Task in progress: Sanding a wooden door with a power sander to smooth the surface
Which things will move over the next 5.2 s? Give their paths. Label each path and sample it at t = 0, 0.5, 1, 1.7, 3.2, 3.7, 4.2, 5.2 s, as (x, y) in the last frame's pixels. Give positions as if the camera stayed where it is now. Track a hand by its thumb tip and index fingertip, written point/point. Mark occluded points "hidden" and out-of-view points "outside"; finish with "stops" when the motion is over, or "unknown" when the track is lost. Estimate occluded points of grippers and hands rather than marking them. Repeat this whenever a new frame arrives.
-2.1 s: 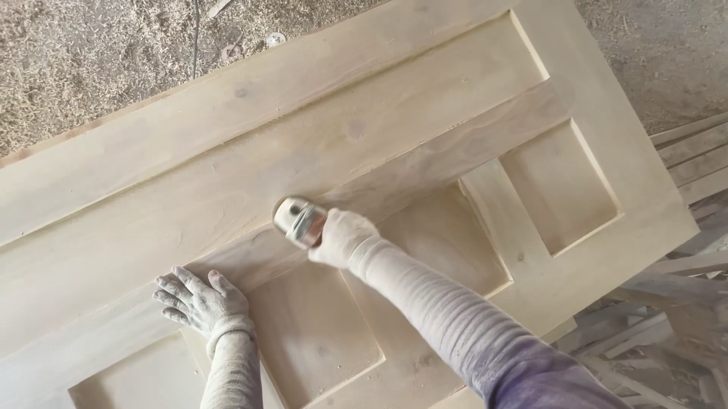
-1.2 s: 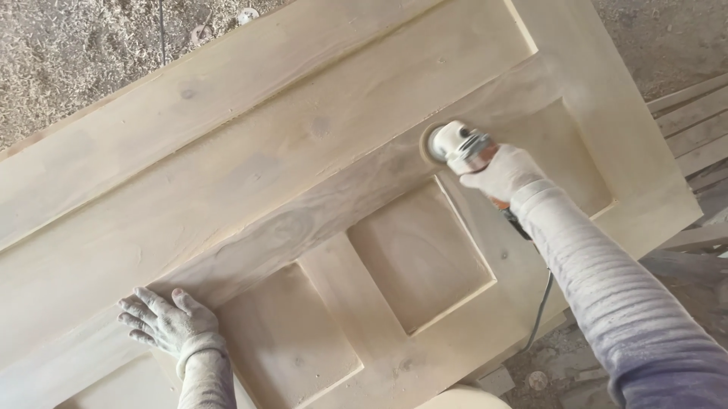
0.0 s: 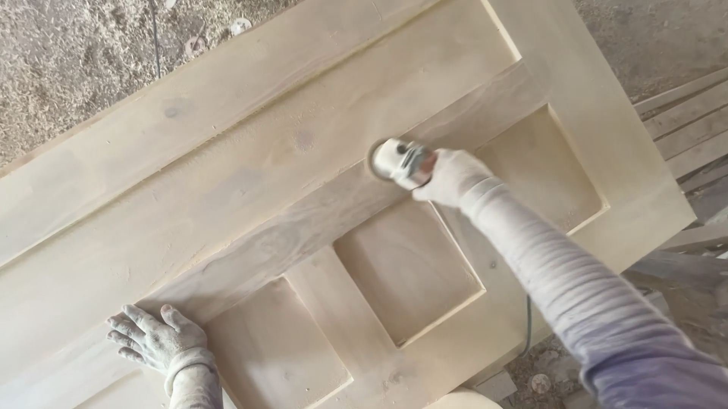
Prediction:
orange and silver corded disc sander: (421, 169) (512, 112) (493, 136) (309, 258) hidden hidden outside outside
left hand: (165, 310)/(123, 309) (171, 307)/(127, 312) (170, 299)/(121, 306) (171, 305)/(138, 287) (235, 325)/(210, 298) outside outside outside
right hand: (415, 194)/(427, 178) (490, 134)/(510, 128) (471, 153)/(490, 151) (288, 282)/(315, 260) unknown

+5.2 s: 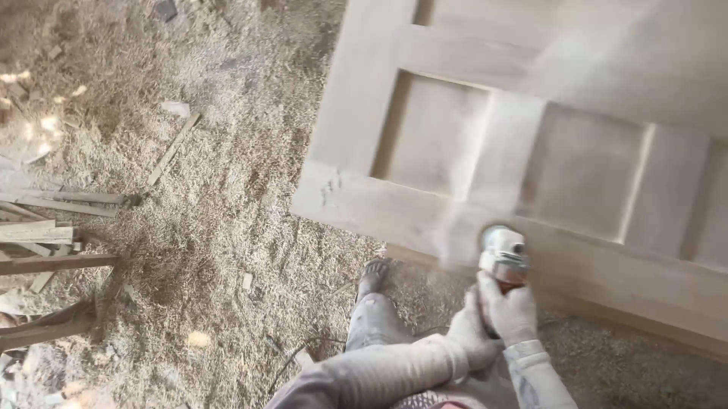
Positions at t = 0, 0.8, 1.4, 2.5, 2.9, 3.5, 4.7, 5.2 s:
orange and silver corded disc sander: (504, 276) (347, 248) (445, 273) (439, 262) (364, 248) (410, 261) (519, 288) (394, 240)
left hand: (508, 342)/(482, 302) (375, 282)/(345, 272) (471, 327)/(441, 299) (444, 323)/(423, 286) (384, 304)/(366, 277) (434, 314)/(404, 288) (516, 351)/(492, 309) (434, 319)/(410, 286)
right hand: (478, 276)/(488, 286) (327, 262)/(355, 247) (428, 278)/(454, 276) (416, 260)/(437, 263) (337, 252)/(356, 251) (385, 262)/(407, 258) (488, 279)/(494, 290) (380, 243)/(403, 248)

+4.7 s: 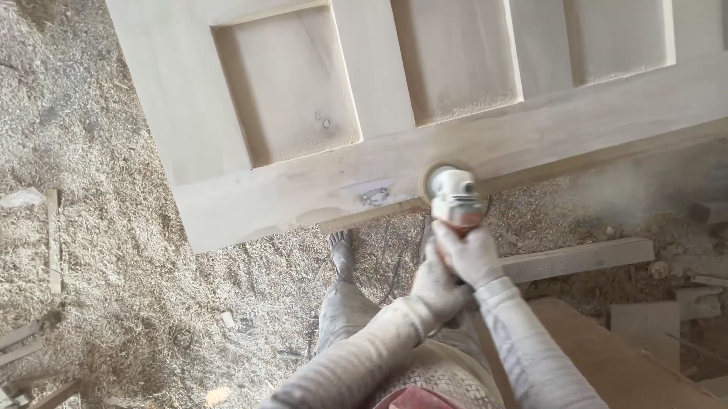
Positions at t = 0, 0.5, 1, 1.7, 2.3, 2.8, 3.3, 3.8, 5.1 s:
orange and silver corded disc sander: (458, 217) (318, 239) (413, 230) (326, 247) (246, 244) (357, 224) (347, 206) (179, 246) (440, 173)
left hand: (479, 284)/(443, 249) (395, 291)/(359, 268) (461, 278)/(422, 264) (367, 308)/(333, 273) (320, 278)/(275, 258) (404, 285)/(367, 263) (377, 278)/(347, 247) (254, 270)/(218, 254) (455, 242)/(425, 211)
right hand: (428, 224)/(438, 227) (303, 258)/(331, 241) (391, 246)/(422, 230) (298, 266)/(325, 245) (223, 273)/(257, 245) (333, 249)/(367, 232) (324, 223)/(332, 230) (159, 273)/(204, 247) (409, 182)/(426, 186)

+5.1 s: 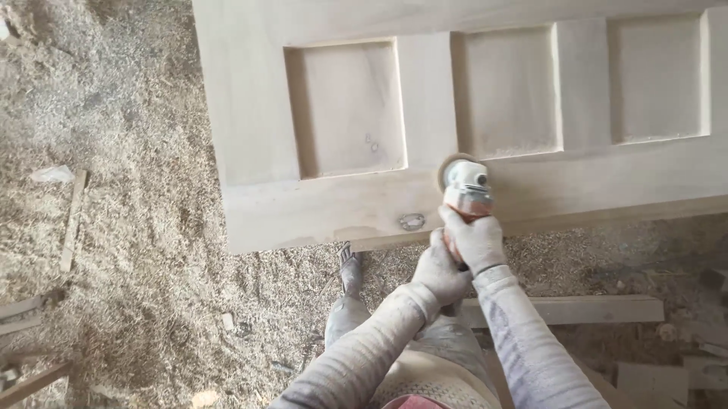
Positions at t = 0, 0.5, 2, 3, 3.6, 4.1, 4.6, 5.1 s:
orange and silver corded disc sander: (468, 207) (329, 213) (578, 205) (371, 229) (585, 223) (511, 216) (388, 246) (470, 252)
left hand: (476, 274)/(449, 240) (381, 258)/(344, 242) (578, 271)/(545, 236) (426, 288)/(404, 273) (354, 190)/(328, 160) (338, 183)/(325, 153) (292, 184)/(288, 149) (297, 188)/(291, 159)
right hand: (437, 212)/(452, 218) (300, 228)/(334, 218) (541, 204)/(553, 217) (360, 243)/(380, 229) (557, 229)/(571, 230) (480, 225)/(498, 224) (372, 261)/(395, 252) (453, 269)/(471, 253)

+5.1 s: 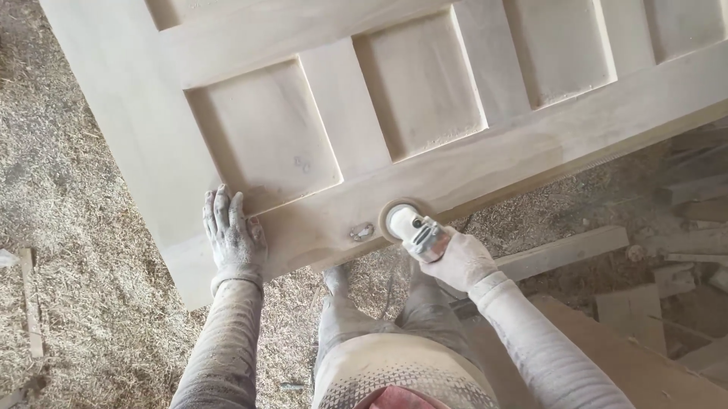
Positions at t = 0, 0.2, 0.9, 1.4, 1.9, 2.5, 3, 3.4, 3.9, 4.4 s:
orange and silver corded disc sander: (432, 243) (462, 240) (565, 180) (393, 235) (446, 204) (652, 150) (649, 126) (575, 147) (519, 177) (654, 133)
left hand: (253, 222)/(240, 196) (255, 223)/(243, 199) (263, 214)/(252, 193) (259, 216)/(251, 189) (263, 216)/(227, 197) (332, 169)/(293, 182) (331, 170)/(293, 180) (333, 166)/(294, 175) (329, 166)/(289, 176) (326, 171)/(289, 179)
right hand: (419, 264)/(435, 244) (447, 256)/(463, 237) (539, 190)/(546, 194) (375, 247)/(388, 244) (435, 223)/(443, 213) (631, 161)/(639, 164) (625, 137)/(628, 141) (557, 164)/(561, 161) (521, 196)/(527, 184) (634, 150)/(640, 151)

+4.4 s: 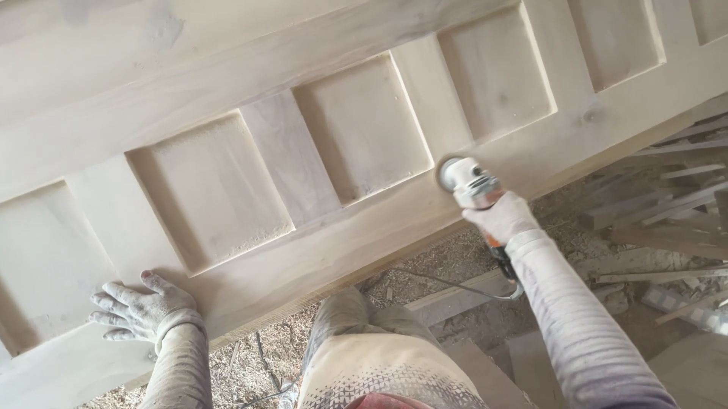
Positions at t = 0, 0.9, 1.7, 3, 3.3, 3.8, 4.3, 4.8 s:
orange and silver corded disc sander: (481, 197) (364, 265) (488, 210) (508, 214) (516, 187) (431, 240) (315, 275) (448, 231)
left hand: (142, 275)/(105, 287) (132, 275)/(96, 290) (150, 265)/(110, 283) (141, 268)/(101, 288) (146, 267)/(105, 289) (160, 263)/(119, 284) (149, 276)/(110, 291) (259, 244)/(215, 239)
right hand: (464, 215)/(474, 213) (366, 286)/(378, 267) (456, 231)/(468, 227) (488, 228)/(495, 221) (494, 200)/(498, 200) (416, 257)/(420, 253) (323, 293)/(336, 278) (448, 248)/(462, 234)

